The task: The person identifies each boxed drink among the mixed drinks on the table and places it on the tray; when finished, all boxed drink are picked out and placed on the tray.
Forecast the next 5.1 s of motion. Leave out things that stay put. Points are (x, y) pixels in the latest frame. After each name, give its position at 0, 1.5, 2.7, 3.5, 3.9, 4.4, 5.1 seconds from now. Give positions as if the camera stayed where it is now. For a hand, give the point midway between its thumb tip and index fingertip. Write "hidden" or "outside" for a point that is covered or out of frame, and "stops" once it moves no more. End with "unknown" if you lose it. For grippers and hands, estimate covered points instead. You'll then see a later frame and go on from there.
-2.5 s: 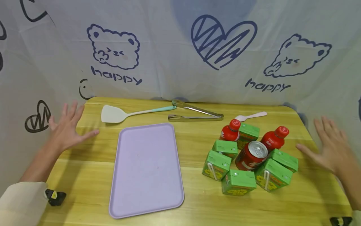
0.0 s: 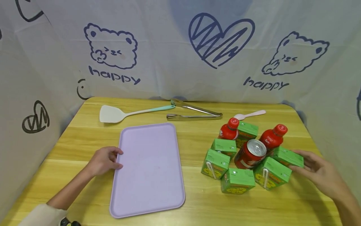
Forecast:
green drink carton: (286, 159) (268, 144) (179, 151) (148, 139) (140, 136) (138, 131) (136, 129)
right hand: (283, 156) (271, 139) (181, 143) (151, 133) (142, 130) (139, 124) (138, 120)

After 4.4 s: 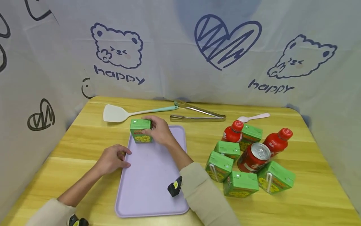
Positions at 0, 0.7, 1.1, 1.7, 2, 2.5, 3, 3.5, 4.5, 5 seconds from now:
green drink carton: (241, 185) (241, 185) (241, 185) (241, 185) (241, 185) (241, 185) (241, 185) (244, 186) (246, 188) (241, 194)
right hand: (143, 124) (142, 120) (145, 121) (161, 141) (181, 149) (219, 163) (235, 174) (240, 178) (242, 178) (236, 182)

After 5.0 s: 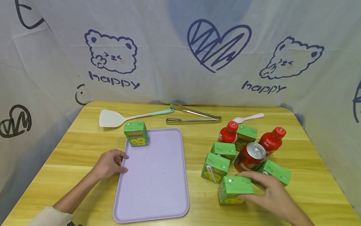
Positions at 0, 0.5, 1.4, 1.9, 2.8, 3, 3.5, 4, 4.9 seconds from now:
green drink carton: (235, 190) (218, 192) (173, 174) (153, 163) (136, 150) stops
left hand: (129, 162) (129, 162) (129, 163) (129, 166) (127, 173) stops
right hand: (233, 182) (215, 183) (172, 166) (154, 156) (137, 142) (135, 141) (135, 140) (142, 138) (185, 149)

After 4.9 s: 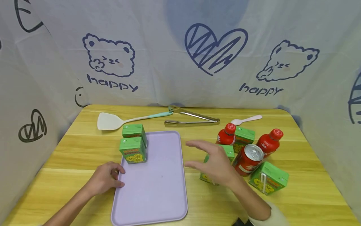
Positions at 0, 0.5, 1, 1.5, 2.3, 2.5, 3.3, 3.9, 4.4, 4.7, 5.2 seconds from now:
green drink carton with straw: (207, 176) (207, 176) (214, 170) (214, 170) (211, 171) (208, 171) (173, 165) (147, 169) (134, 168) (131, 168) (130, 167)
left hand: (126, 176) (126, 176) (126, 176) (126, 176) (126, 176) (126, 176) (126, 179) (125, 181) (124, 186) stops
right hand: (183, 152) (212, 159) (216, 165) (215, 164) (212, 163) (209, 162) (176, 158) (151, 161) (137, 160) (134, 159) (134, 158)

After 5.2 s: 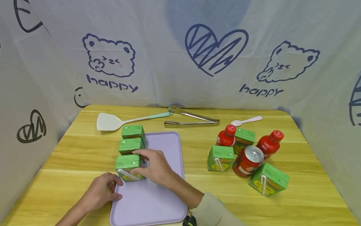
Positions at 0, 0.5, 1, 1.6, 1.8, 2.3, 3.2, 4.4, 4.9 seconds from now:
green drink carton with straw: (221, 159) (221, 159) (221, 159) (220, 159) (220, 159) (217, 161) (218, 162) (209, 155) (190, 147)
right hand: (134, 159) (152, 158) (178, 155) (210, 149) (213, 149) (211, 150) (215, 152) (208, 147) (188, 139)

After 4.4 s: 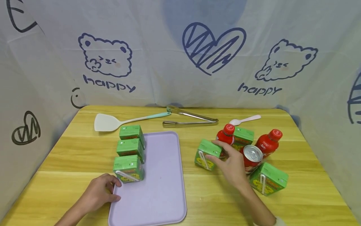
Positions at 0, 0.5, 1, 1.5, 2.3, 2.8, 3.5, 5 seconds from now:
green drink carton with straw: (208, 155) (188, 147) (168, 140) (159, 138) (156, 136) stops
right hand: (207, 147) (187, 139) (168, 132) (159, 130) (154, 128) (160, 128) (194, 133) (232, 130)

